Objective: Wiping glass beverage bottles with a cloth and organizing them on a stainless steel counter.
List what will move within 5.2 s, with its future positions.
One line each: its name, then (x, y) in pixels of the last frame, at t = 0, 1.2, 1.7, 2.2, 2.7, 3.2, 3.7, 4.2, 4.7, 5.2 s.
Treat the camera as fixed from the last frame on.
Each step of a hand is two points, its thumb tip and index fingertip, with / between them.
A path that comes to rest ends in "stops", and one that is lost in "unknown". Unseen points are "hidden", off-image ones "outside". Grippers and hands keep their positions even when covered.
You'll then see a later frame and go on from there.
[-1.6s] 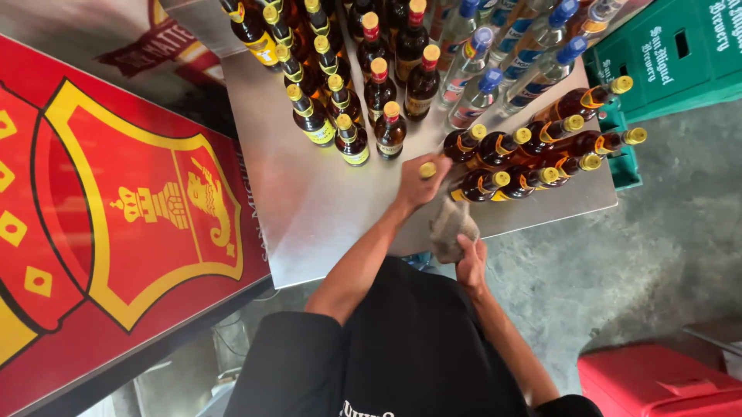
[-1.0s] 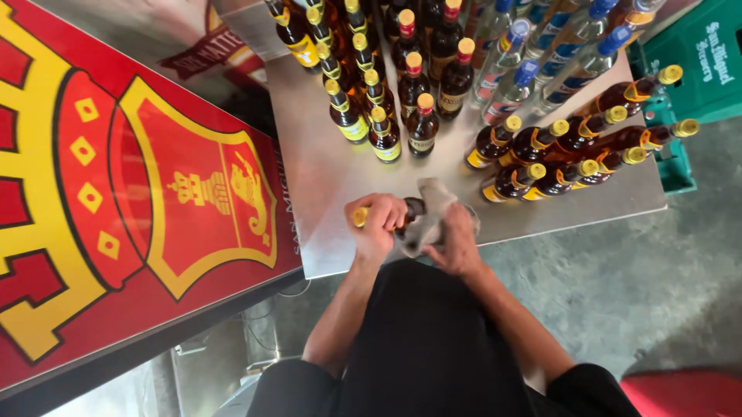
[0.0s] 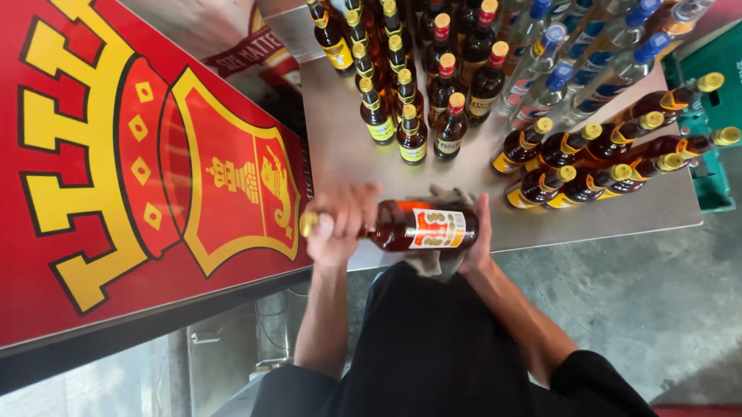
gray wiping cloth: (438, 257) (440, 229) (438, 252) (426, 210) (399, 160) (380, 168) (382, 134) (379, 212) (427, 231) (429, 211)
amber liquor bottle with yellow label: (408, 225) (380, 237) (398, 219) (368, 210) (390, 221) (381, 227) (386, 230) (380, 211) (375, 225) (390, 216)
left hand: (334, 231)/(338, 240) (359, 222)/(361, 247) (395, 273)/(373, 194) (400, 230)/(377, 196) (407, 247)/(384, 208) (370, 271)/(397, 218) (372, 269)/(415, 234) (395, 248)/(381, 197) (411, 247)/(380, 201) (406, 241)/(371, 181)
right hand: (488, 194)/(431, 188) (417, 263)/(412, 206) (438, 201)/(405, 194) (422, 252)/(412, 214) (359, 199)/(369, 154) (368, 155)/(369, 137) (365, 147)/(363, 134) (372, 254)/(371, 205) (428, 239)/(408, 218) (430, 199)/(406, 193)

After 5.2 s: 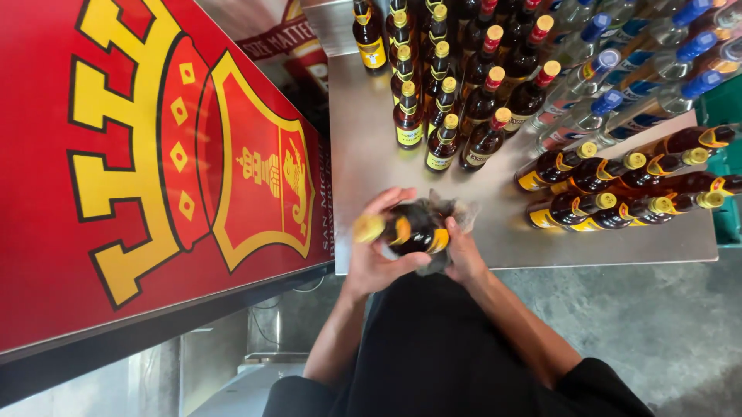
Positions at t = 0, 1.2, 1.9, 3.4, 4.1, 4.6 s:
gray wiping cloth: (446, 226) (455, 258) (454, 256) (444, 245) (440, 215) (509, 235)
amber liquor bottle with yellow label: (410, 229) (339, 65) (343, 37) hidden (357, 25) (357, 25)
left hand: (430, 260)/(399, 195) (346, 41)/(339, 51) (351, 17)/(346, 23) unknown
right hand: (449, 214)/(424, 205) (440, 253)/(452, 278) (438, 252)/(449, 281) (431, 249)/(435, 260) (436, 225)/(440, 215) (519, 258)/(504, 244)

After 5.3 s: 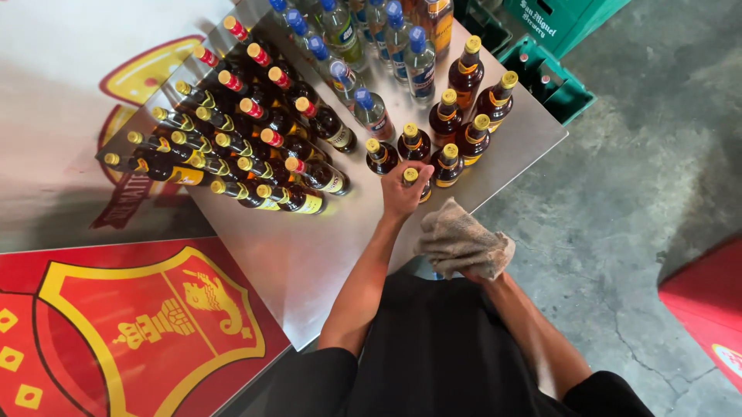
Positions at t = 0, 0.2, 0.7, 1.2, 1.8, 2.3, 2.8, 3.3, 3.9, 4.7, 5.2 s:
gray wiping cloth: (466, 241) (464, 239) (396, 228) (383, 267) (381, 256) (407, 241) (356, 277) (372, 261) (403, 261) (361, 289) (354, 285)
amber liquor bottle with yellow label: (416, 185) (412, 195) (379, 245) (347, 273) (333, 294) (344, 274) (329, 286) (317, 288) (325, 290) (362, 237) (366, 233)
left hand: (430, 170)/(426, 167) (421, 175)/(420, 186) (380, 228)/(384, 252) (317, 288)/(319, 306) (288, 344)/(283, 350) (240, 300)/(264, 320) (308, 293)/(316, 308) (268, 320)/(271, 330) (243, 351)/(242, 341) (290, 249)/(301, 223) (327, 267)/(347, 242)
right hand: (434, 237)/(430, 217) (424, 244)/(423, 216) (389, 261)/(381, 223) (372, 280)/(354, 240) (358, 287)/(342, 248) (373, 247)/(373, 228) (345, 303)/(327, 257) (363, 276)/(345, 244) (371, 267)/(360, 244) (345, 286)/(338, 242) (336, 292)/(328, 232)

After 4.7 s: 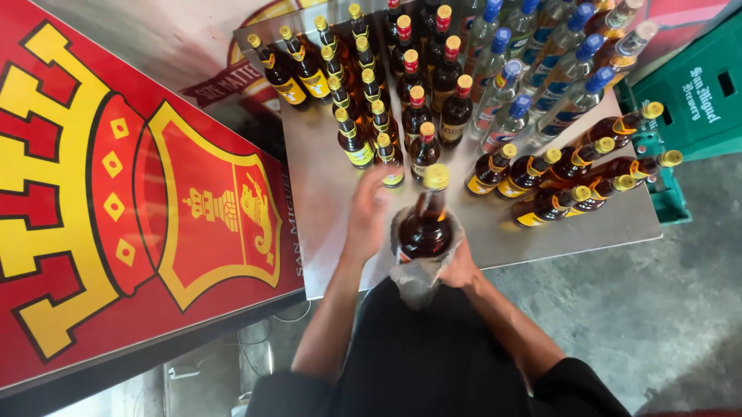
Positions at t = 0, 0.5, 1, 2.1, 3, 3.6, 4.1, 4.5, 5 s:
gray wiping cloth: (417, 273) (423, 265) (458, 246) (388, 256) hidden hidden hidden (417, 254) (405, 246)
amber liquor bottle with yellow label: (425, 228) (429, 227) (426, 274) (410, 236) (376, 245) (389, 246) (396, 249) (397, 249) (387, 237)
left hand: (397, 203)/(407, 185) (379, 240)/(405, 227) (393, 262)/(420, 272) (378, 242)/(407, 238) (396, 243)/(387, 233) (406, 231)/(405, 230) (411, 232)/(409, 233) (406, 227)/(407, 229) (390, 215)/(392, 231)
right hand: (405, 263)/(414, 221) (401, 264)/(421, 206) (444, 268)/(449, 212) (382, 258)/(382, 233) (376, 259)/(372, 243) (384, 255)/(381, 241) (395, 252)/(387, 241) (403, 261)/(397, 241) (397, 266)/(390, 244)

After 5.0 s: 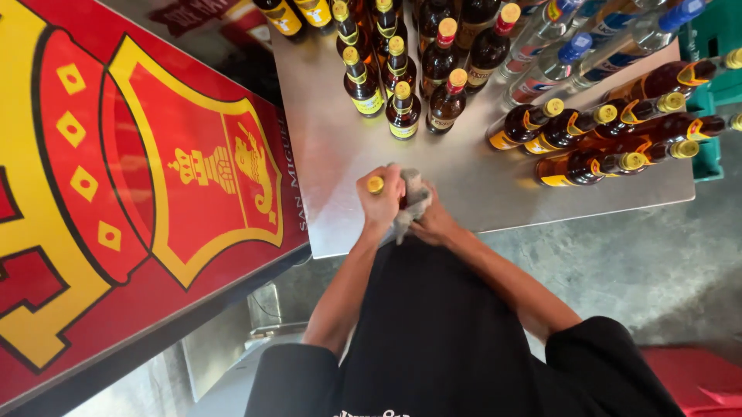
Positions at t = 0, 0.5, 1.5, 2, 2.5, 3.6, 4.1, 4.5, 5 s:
gray wiping cloth: (412, 203) (427, 211) (430, 212) (428, 215) (399, 178) (356, 145) (360, 144) (361, 145) (396, 158)
amber liquor bottle with yellow label: (392, 192) (393, 197) hidden hidden (313, 25) stops
left hand: (398, 170)/(399, 187) (356, 182)/(359, 208) unknown
right hand: (402, 224)/(395, 200) (436, 169)/(403, 172) (432, 205)/(424, 213) (430, 209)/(423, 218) (397, 187)/(395, 180) (354, 177)/(355, 146) (356, 176)/(357, 145) (350, 175)/(356, 144) (385, 177)/(390, 158)

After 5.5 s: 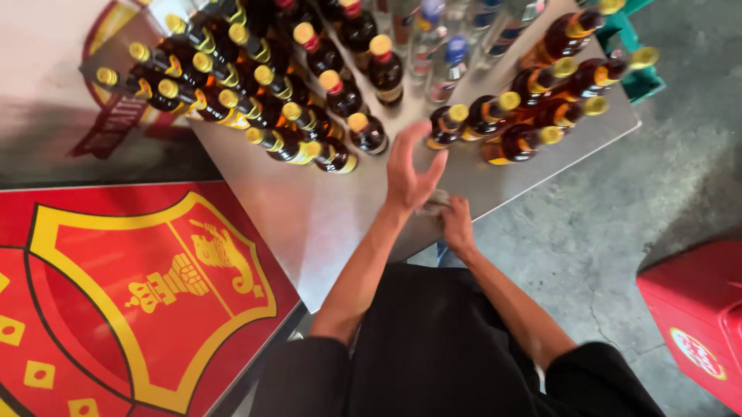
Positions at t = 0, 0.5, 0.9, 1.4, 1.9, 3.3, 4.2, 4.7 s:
gray wiping cloth: (434, 204) (476, 228) (451, 226) (448, 278) (474, 282) (403, 231) (371, 241) (361, 296)
amber liquor bottle with yellow label: (445, 125) (442, 156) (435, 217) (432, 260) (450, 282) (359, 242) (361, 279) (377, 303)
left hand: (442, 152)/(425, 125) (458, 132)/(454, 138) (461, 199)/(455, 216) (462, 255)/(457, 275) (453, 281)/(442, 302) (394, 266)/(340, 237) (365, 358)/(359, 274) (368, 374)/(399, 306)
right hand: (443, 210)/(438, 195) (479, 234)/(472, 210) (428, 249)/(451, 207) (443, 281)/(426, 260) (450, 283)/(468, 244) (396, 213)/(388, 206) (359, 246)/(346, 211) (377, 314)/(340, 274)

